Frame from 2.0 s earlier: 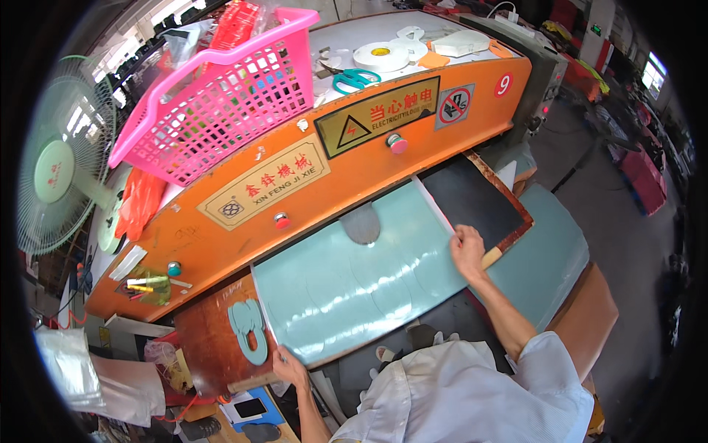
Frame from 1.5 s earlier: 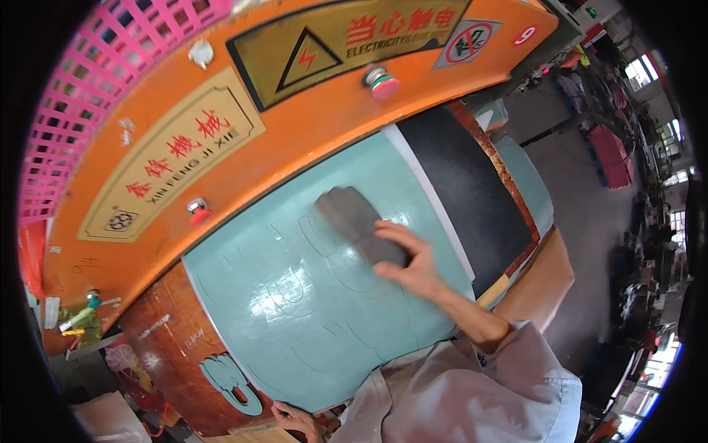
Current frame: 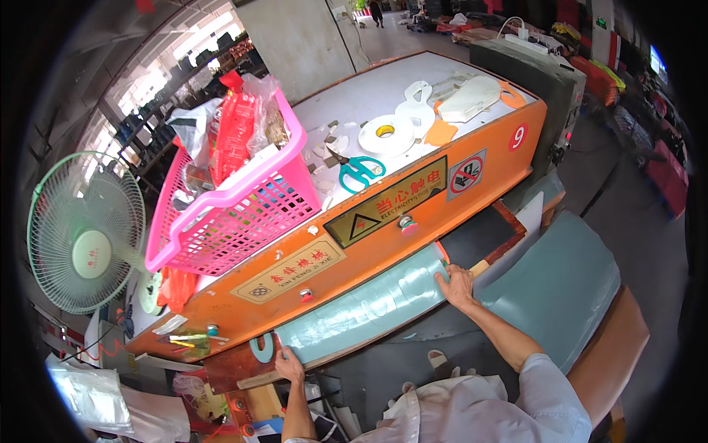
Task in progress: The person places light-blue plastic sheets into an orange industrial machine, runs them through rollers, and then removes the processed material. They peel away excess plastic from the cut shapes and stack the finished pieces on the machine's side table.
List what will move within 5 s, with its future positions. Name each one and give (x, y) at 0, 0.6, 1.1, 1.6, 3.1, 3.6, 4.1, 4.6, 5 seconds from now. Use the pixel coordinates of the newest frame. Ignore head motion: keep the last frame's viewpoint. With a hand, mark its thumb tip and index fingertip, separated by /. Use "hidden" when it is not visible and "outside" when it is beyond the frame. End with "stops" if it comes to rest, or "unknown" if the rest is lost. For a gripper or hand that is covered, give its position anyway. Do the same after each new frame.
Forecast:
light-blue plastic sheet: (363, 301) (367, 322) (382, 344) (412, 340) (418, 314) (410, 314) (412, 312) (414, 314) (405, 312)
reddish-brown wooden die board: (238, 363) (245, 374) (256, 376) stops
grey sole-shaped pad: hidden (405, 266) (424, 290) (509, 293) (498, 266) stops
bunch of light-blue U-shaped cutouts: hidden hidden hidden hidden (438, 313) (396, 306) (414, 332) (412, 325) (406, 324)
left hand: (285, 347)/(286, 352) (299, 374)/(298, 374) (373, 377)/(357, 361) (430, 347)/(414, 326) (427, 310)/(429, 312) (411, 336)/(413, 319) (431, 353)/(423, 338) (416, 340)/(414, 336) (404, 334)/(403, 329)
right hand: (438, 274)/(447, 275) (452, 299)/(457, 303) (422, 325)/(433, 301) (504, 316)/(514, 301) (468, 339)/(463, 343) (445, 350)/(445, 361) (435, 347)/(427, 351) (417, 349)/(415, 353) (422, 350)/(420, 353)

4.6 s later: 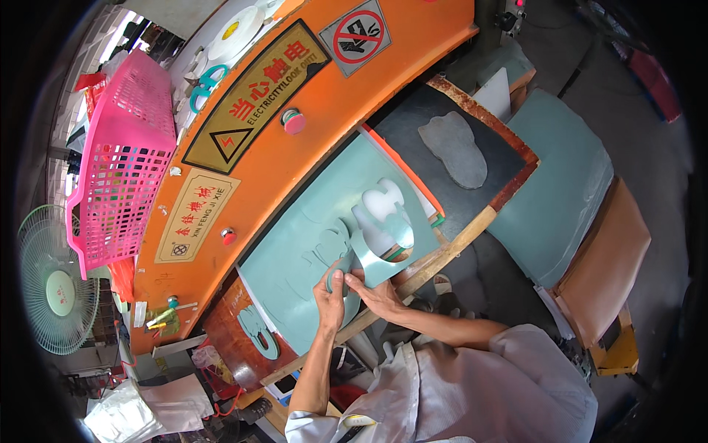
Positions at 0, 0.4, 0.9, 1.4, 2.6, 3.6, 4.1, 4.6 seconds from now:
light-blue plastic sheet: (336, 235) (330, 232) (314, 257) (305, 258) (294, 257) (285, 270) (289, 275) (302, 268)
bunch of light-blue U-shaped cutouts: (334, 250) (321, 252) (212, 268) (293, 293) (279, 286) (279, 291) (283, 278) (263, 288)
left hand: (339, 270)/(343, 262) (317, 267)/(321, 258) (201, 283)/(203, 266) (317, 316)/(307, 298) (280, 303)/(283, 292) (272, 286)/(277, 289) (270, 271)/(270, 268) (252, 284)/(262, 284)
right hand: (347, 280)/(351, 283) (361, 278)/(362, 280) (352, 284)/(356, 284) (325, 312)/(324, 312) (290, 305)/(294, 306) (277, 311)/(282, 318) (284, 322)/(290, 324) (309, 330)/(317, 332)

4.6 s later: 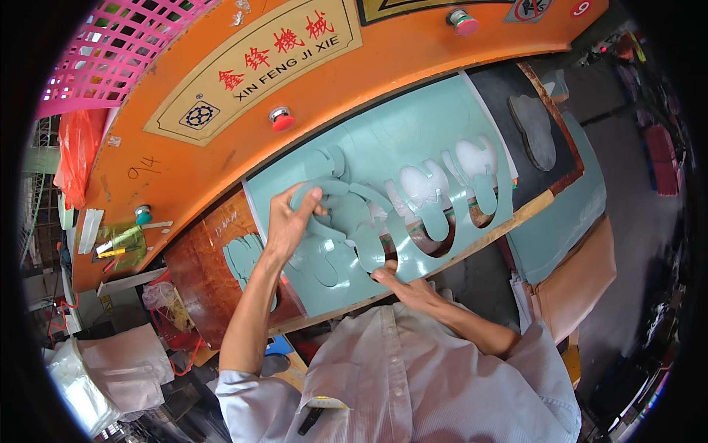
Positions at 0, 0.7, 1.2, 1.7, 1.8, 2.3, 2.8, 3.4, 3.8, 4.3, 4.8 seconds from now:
bunch of light-blue U-shaped cutouts: (332, 199) (312, 212) (328, 202) (321, 203) (321, 204) (304, 211) (316, 207) (310, 211) (249, 218) (270, 219) (303, 249)
left hand: (321, 189)/(326, 195) (298, 217)/(286, 203) (322, 205)/(313, 193) (310, 203)/(313, 208) (307, 206)/(313, 212) (286, 221)/(295, 230) (326, 250)/(309, 212) (321, 244)/(317, 216) (247, 221)/(248, 198) (283, 266)/(286, 230) (341, 303)/(325, 269)
right hand: (375, 275)/(376, 278) (337, 235)/(337, 236) (330, 231)/(329, 228) (342, 231)/(343, 227) (335, 228)/(339, 227) (329, 227)/(331, 232) (331, 221)/(325, 227) (356, 217)/(363, 218) (368, 227)/(368, 212) (360, 285)/(361, 280) (340, 287)/(339, 288)

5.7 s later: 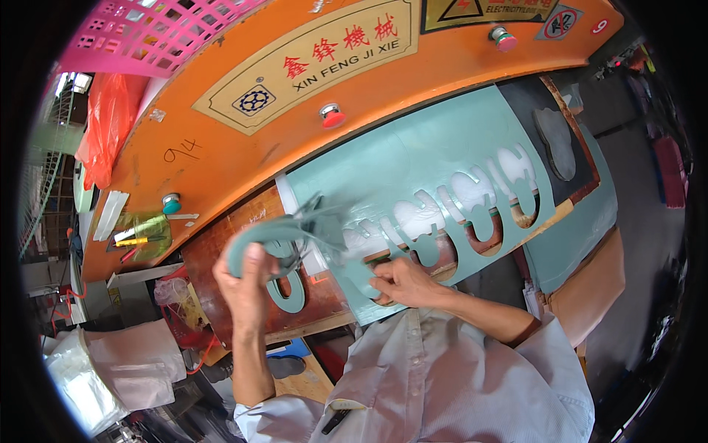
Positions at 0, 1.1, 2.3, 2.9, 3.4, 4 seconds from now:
bunch of light-blue U-shaped cutouts: (285, 235) (272, 325) (273, 276) (272, 276) (273, 274) (284, 275)
left hand: (255, 242)/(260, 223) (246, 339)/(247, 328) (263, 287)/(248, 278) (259, 286)/(247, 279) (258, 287)/(244, 280) (312, 331)/(269, 319)
right hand: (374, 284)/(388, 292) (297, 319)/(294, 311) (267, 266)/(262, 246) (266, 266)/(262, 245) (267, 265)/(265, 246) (281, 296)/(273, 273)

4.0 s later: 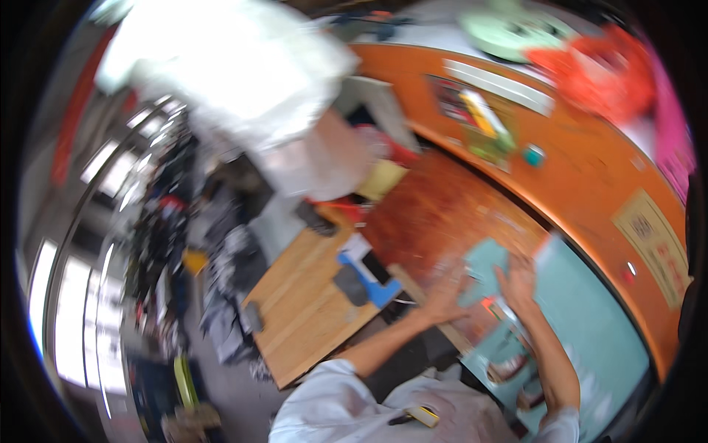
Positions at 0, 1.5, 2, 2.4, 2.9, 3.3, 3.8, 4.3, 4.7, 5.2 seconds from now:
light-blue plastic sheet: (564, 332) (571, 338) (577, 340) (587, 341) (586, 333) stops
bunch of light-blue U-shaped cutouts: hidden hidden (613, 414) (620, 408) (623, 402) (661, 352) (618, 384) (618, 383) (621, 384) (630, 369)
left hand: (469, 307)/(464, 264) (595, 338)/(600, 330) (600, 430)/(609, 422) (620, 412)/(616, 408) (623, 401)/(614, 405) (674, 333)/(662, 342) (595, 400)/(611, 398) (609, 388)/(611, 385) (601, 402)/(610, 399) (629, 368)/(620, 374)
right hand: (495, 269)/(510, 253) (605, 421)/(598, 425) (606, 426)/(600, 424) (619, 419)/(610, 420) (613, 406)/(607, 411) (606, 418)/(597, 421) (597, 411)/(593, 406) (596, 414)/(598, 410) (623, 393)/(632, 383) (608, 384)/(595, 388)

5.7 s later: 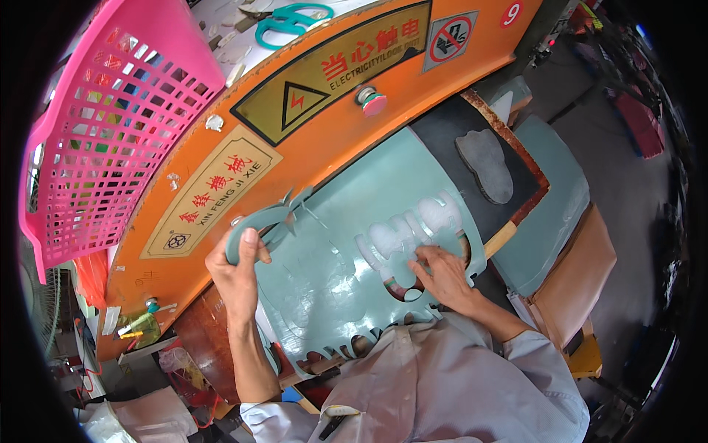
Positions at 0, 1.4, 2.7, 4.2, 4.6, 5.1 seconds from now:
light-blue plastic sheet: (365, 246) (349, 247) (346, 252) (351, 266) (350, 263) (342, 262)
bunch of light-blue U-shaped cutouts: (263, 225) (335, 278) (315, 270) (308, 280) (299, 287) (296, 285)
left hand: (253, 230)/(263, 236) (336, 297)/(335, 286) (305, 273)/(306, 271) (294, 286)/(295, 283) (284, 304)/(291, 304) (277, 302)/(287, 308)
right hand: (414, 263)/(422, 266) (341, 300)/(347, 308) (329, 307)/(341, 320) (331, 306)/(335, 313) (330, 292)/(332, 297) (337, 281)/(332, 288)

